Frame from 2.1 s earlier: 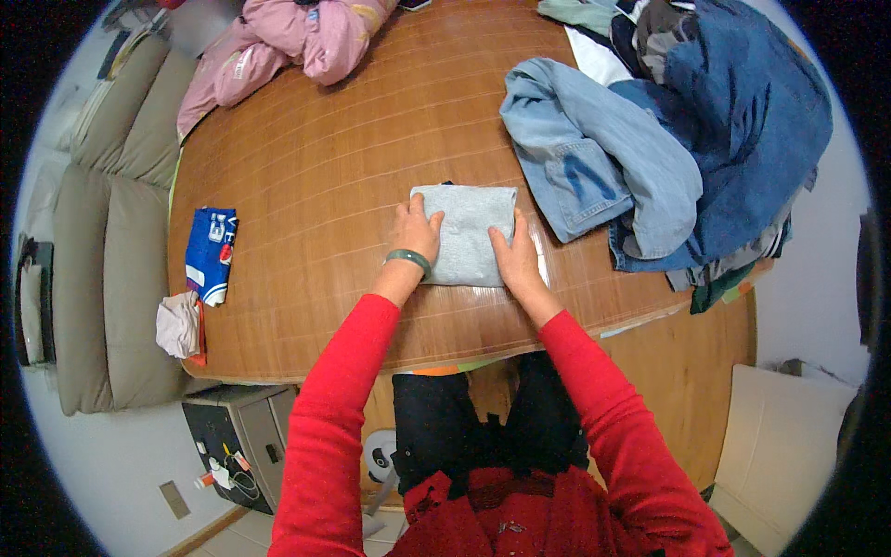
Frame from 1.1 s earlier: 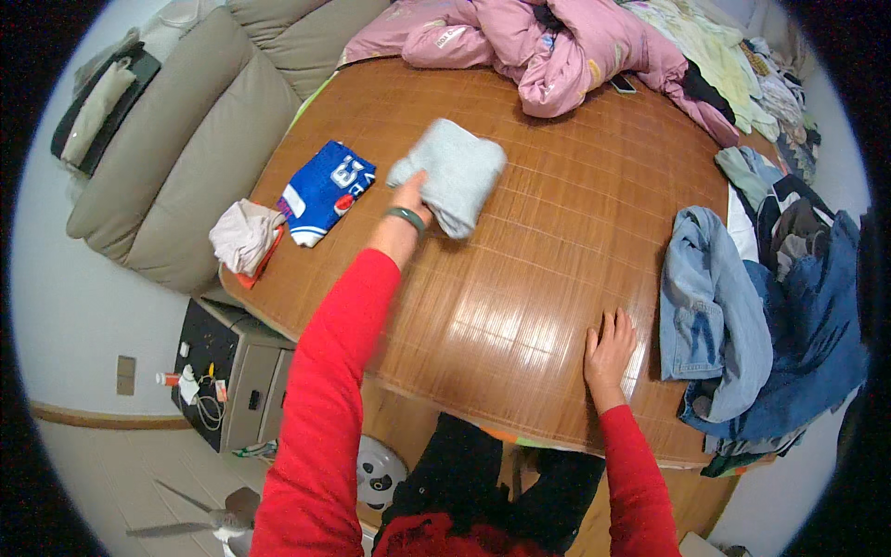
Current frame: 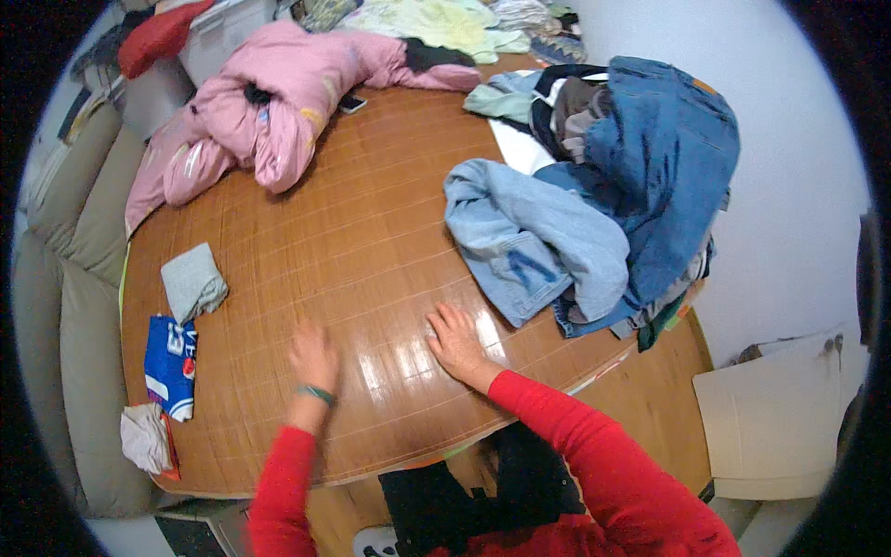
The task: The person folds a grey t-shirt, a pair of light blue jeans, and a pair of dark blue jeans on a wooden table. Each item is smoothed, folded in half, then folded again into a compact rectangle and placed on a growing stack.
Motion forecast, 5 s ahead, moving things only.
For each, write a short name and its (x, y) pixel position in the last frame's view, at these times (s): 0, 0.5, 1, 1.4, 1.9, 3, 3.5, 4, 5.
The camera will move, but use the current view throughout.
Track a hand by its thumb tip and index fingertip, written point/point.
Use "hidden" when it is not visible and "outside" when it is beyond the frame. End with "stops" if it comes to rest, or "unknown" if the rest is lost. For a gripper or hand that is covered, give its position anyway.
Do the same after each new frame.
light blue jeans: (535, 237) (529, 244) (460, 370) (489, 398) (528, 459) (541, 489) (532, 340) hidden (719, 393)
left hand: (326, 350)/(314, 325) (493, 436)/(485, 419) (402, 431)/(422, 411) (494, 488)/(503, 461) (468, 463)/(475, 463) outside/(452, 481) (262, 182)/(243, 162) unknown
right hand: (432, 337)/(434, 309) (571, 274)/(572, 266) (510, 527)/(497, 521) (563, 396)/(550, 376) (568, 438)/(547, 409) (694, 438)/(675, 407) (745, 224)/(723, 210) unknown

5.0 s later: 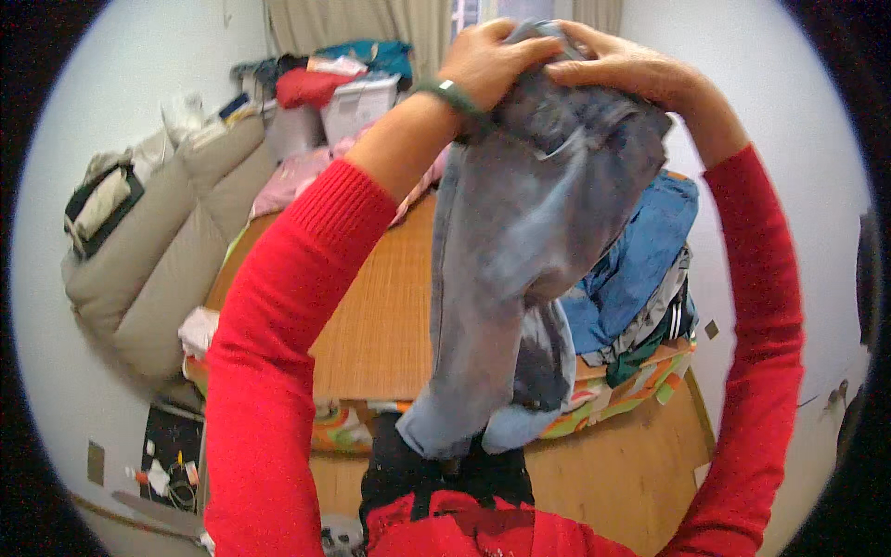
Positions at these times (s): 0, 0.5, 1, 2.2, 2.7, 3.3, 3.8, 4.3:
light blue jeans: (518, 237) (519, 281) (444, 245) (406, 345) (390, 348) (399, 339) (396, 327) (417, 347)
left hand: (553, 52)/(535, 46) (507, 199)/(509, 171) (389, 294)/(401, 267) (347, 387)/(335, 375) (286, 368)/(288, 373) (249, 357)/(249, 353) (240, 332)/(244, 332) (242, 370)/(247, 371)

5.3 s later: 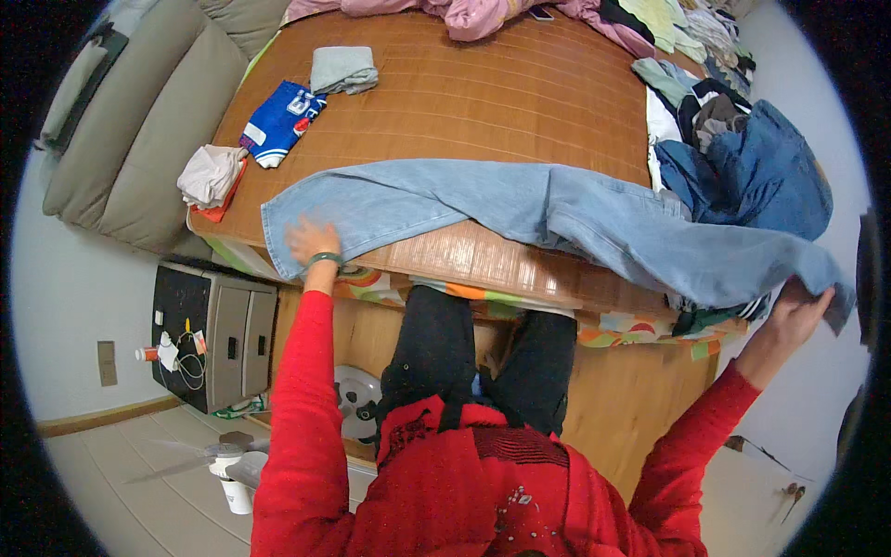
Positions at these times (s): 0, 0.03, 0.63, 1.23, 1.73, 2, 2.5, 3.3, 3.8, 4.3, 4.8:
light blue jeans: (522, 202) (524, 203) (516, 199) (515, 183) (504, 200) (504, 198) (449, 182) (469, 215) (492, 211) (510, 216) (516, 214)
left hand: (337, 222)/(310, 212) (325, 229)/(294, 222) (319, 194)/(318, 166) (270, 128)/(269, 117) (284, 226)/(265, 217) (312, 219)/(319, 199) (232, 164)/(232, 177) (223, 198)/(244, 202) (238, 194)/(243, 200) (382, 178)/(383, 149) (423, 153)/(419, 144)
right hand: (825, 287)/(822, 263) (831, 276)/(827, 252) (826, 201)/(818, 188) (821, 220)/(816, 210) (826, 217)/(817, 206) (815, 192)/(807, 182) (805, 115)/(796, 106) (538, 120)/(537, 109) (655, 256)/(670, 254) (642, 222)/(665, 218) (663, 232)/(671, 236)

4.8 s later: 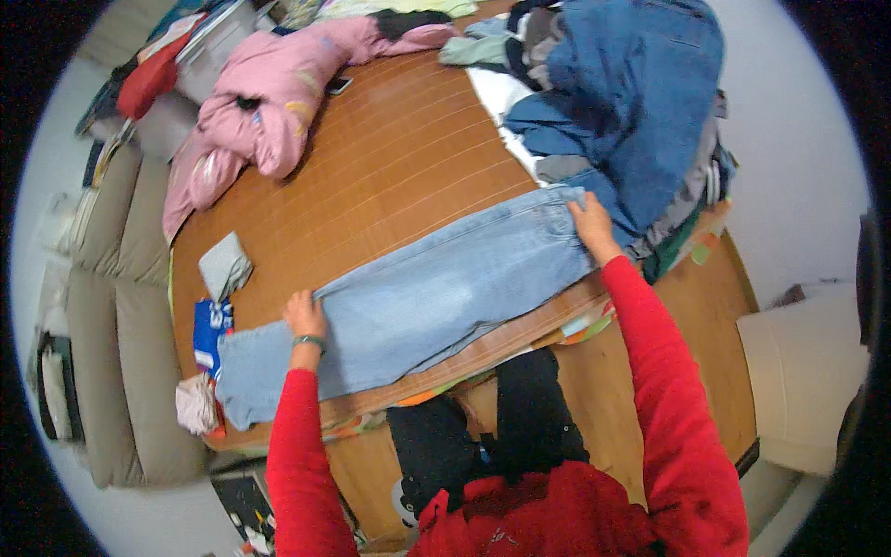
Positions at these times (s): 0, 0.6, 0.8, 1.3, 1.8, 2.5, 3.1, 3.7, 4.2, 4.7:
light blue jeans: (418, 302) (379, 330) (372, 330) (371, 329) (358, 336) (373, 340) (391, 327) (393, 320) (380, 335) (436, 320)
left hand: (318, 300)/(311, 295) (303, 344)/(286, 338) (262, 388)/(248, 389) (217, 383)/(215, 383) (247, 414)/(250, 423) (240, 428)/(246, 425) (222, 432)/(222, 423) (222, 444)/(223, 431) (164, 421)/(153, 393) (391, 281)/(376, 223)
right hand: (569, 200)/(581, 195) (494, 274)/(491, 247) (501, 268)/(496, 243) unknown

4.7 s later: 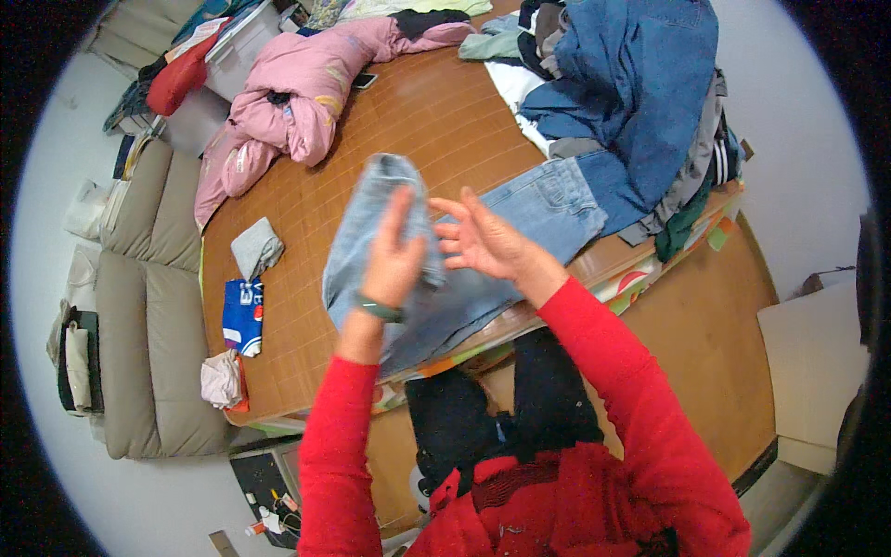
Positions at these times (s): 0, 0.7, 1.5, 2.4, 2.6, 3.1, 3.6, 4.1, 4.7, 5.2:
light blue jeans: (452, 278) (482, 254) (484, 267) (485, 261) (486, 261) (486, 259) (484, 266) (474, 262) (481, 262) (495, 252)
left hand: (411, 242)/(398, 191) (418, 282)/(403, 265) (379, 262)/(384, 271) (443, 310)/(424, 287) (450, 306)/(430, 285) (501, 277)/(487, 258) (379, 278)/(374, 268) (361, 258)/(370, 256) (372, 251)/(369, 249) (504, 284)/(492, 260)
right hand: (465, 199)/(429, 208) (569, 196)/(566, 177) (577, 202)/(584, 198) (565, 187)/(574, 167) (581, 189)/(595, 175) (579, 198)/(582, 192) (592, 207)/(592, 198) (597, 211)/(598, 203) (594, 213)/(595, 205) (583, 188)/(582, 180)

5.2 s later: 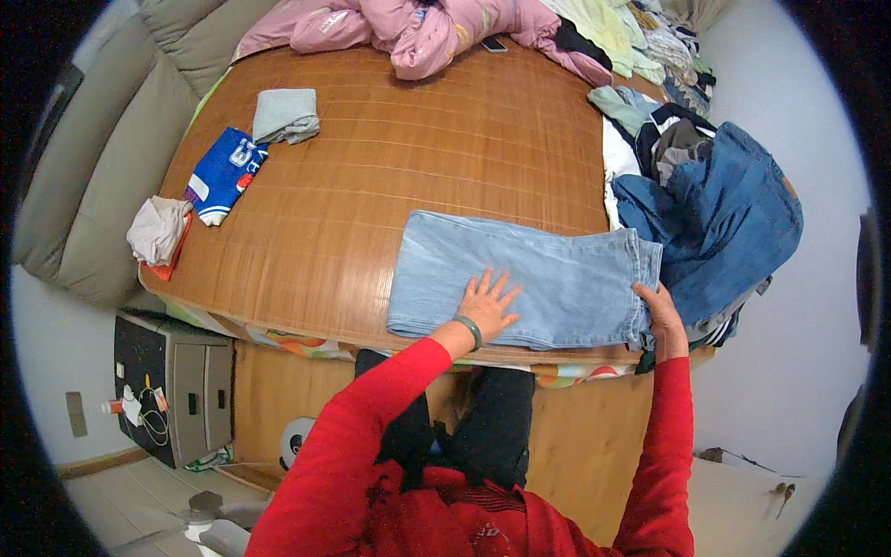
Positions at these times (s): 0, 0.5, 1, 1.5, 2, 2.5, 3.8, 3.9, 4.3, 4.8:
light blue jeans: (525, 283) (455, 272) (451, 268) (473, 274) (446, 272) (445, 273) (441, 301) (430, 299) (308, 223) (308, 223)
left hand: (515, 314)/(514, 287) (447, 246)/(479, 246) (414, 256)/(425, 254) (450, 324)/(466, 302) (456, 332)/(458, 313) (451, 320)/(454, 301) (405, 309)/(401, 300) (393, 307)/(391, 295) (252, 223)/(231, 210) (354, 311)/(334, 289)
right hand: (634, 286)/(632, 277) (478, 250)/(488, 232) (438, 315)/(448, 272) (533, 267)/(543, 253) (416, 319)/(426, 278) (417, 321)/(416, 297) (491, 288)/(502, 270) (485, 284)/(490, 268) (393, 263)/(403, 234) (502, 302)/(512, 284)

